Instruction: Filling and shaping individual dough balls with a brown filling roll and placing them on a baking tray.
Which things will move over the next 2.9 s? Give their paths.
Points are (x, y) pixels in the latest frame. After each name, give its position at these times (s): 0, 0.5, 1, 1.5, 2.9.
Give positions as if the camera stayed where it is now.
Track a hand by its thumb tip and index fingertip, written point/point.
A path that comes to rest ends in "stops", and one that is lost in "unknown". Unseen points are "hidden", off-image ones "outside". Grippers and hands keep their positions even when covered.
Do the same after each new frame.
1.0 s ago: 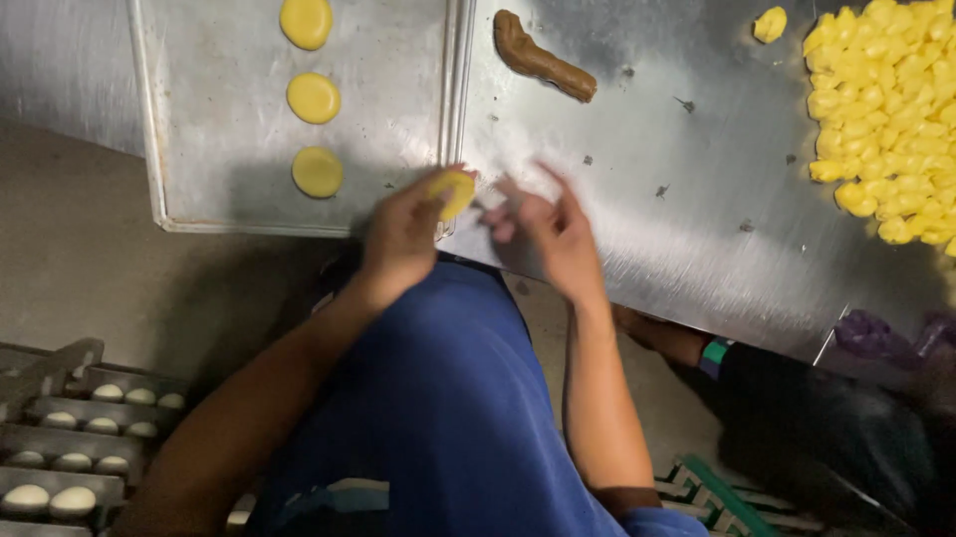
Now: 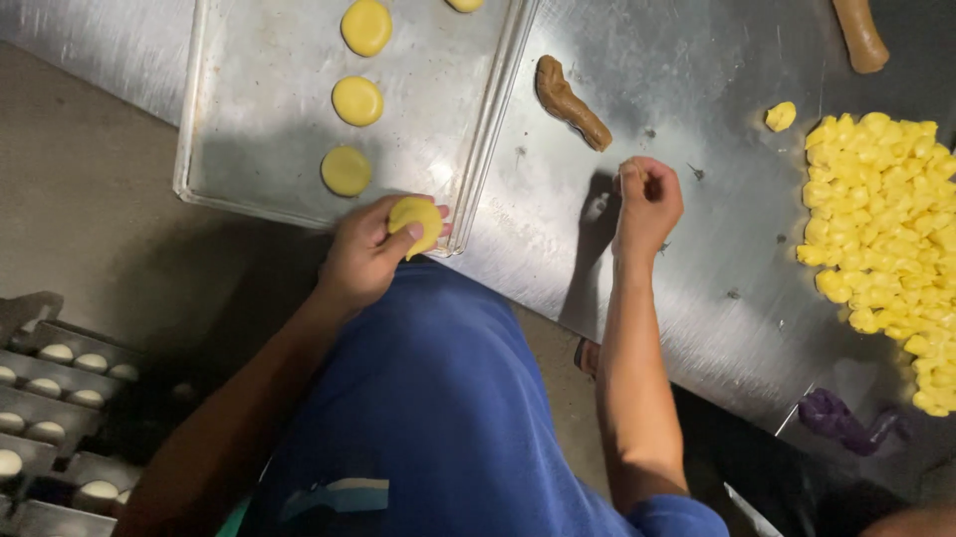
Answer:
yellow dough piece: (415, 222) (504, 217) (522, 258) (530, 271) (522, 238)
small piece of brown filling: (651, 186) (516, 235) hidden hidden hidden
left hand: (417, 222)/(429, 204) (499, 209)/(522, 207) (517, 256)/(544, 227) (516, 267)/(532, 218) (525, 231)/(536, 224)
right hand: (628, 166)/(633, 165) (508, 247)/(526, 220) (534, 264)/(547, 239) (533, 277)/(541, 254) (531, 233)/(536, 232)

